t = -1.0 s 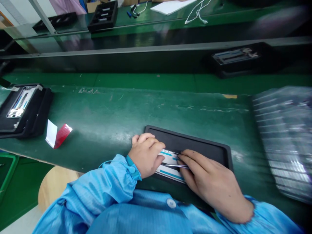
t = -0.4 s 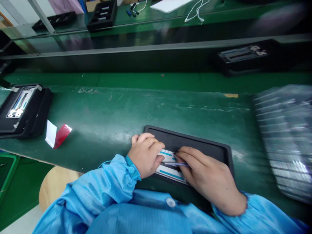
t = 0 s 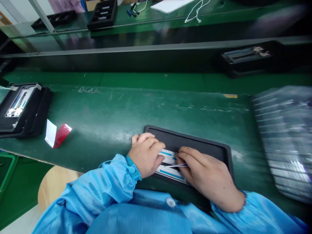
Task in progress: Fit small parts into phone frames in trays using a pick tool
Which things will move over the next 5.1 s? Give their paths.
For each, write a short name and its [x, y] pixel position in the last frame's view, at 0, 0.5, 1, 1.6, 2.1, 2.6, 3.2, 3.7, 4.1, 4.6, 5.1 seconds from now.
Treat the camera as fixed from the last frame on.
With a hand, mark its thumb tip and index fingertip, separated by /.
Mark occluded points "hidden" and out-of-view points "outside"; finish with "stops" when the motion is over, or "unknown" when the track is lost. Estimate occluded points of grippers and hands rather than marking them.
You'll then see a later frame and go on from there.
blue pick tool: [181, 166] [183, 168] [185, 165] [210, 158] [212, 162] [209, 166] [208, 167] [205, 167] [217, 166] [207, 168] [213, 163]
right hand: [178, 156]/[176, 153] [181, 161]/[176, 155] [191, 163]/[181, 155] [189, 155]/[184, 157] [188, 156]/[185, 158] [187, 159]/[185, 159] [187, 159]/[184, 160] [184, 158]/[181, 159] [188, 157]/[185, 159] [187, 160]/[182, 160] [188, 157]/[185, 159]

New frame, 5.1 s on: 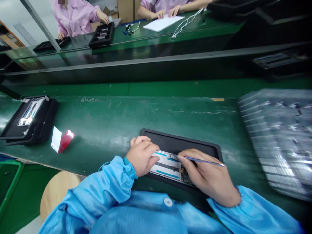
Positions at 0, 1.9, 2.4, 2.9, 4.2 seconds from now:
blue pick tool: [202, 161] hidden hidden hidden outside
black taped tray with phone frame: [27, 116] [27, 116] [27, 119] [109, 105] [173, 162]
left hand: [159, 157]/[159, 151] [43, 156]/[42, 152] [36, 126]/[28, 125] [98, 144]/[96, 142] [163, 176]/[168, 179]

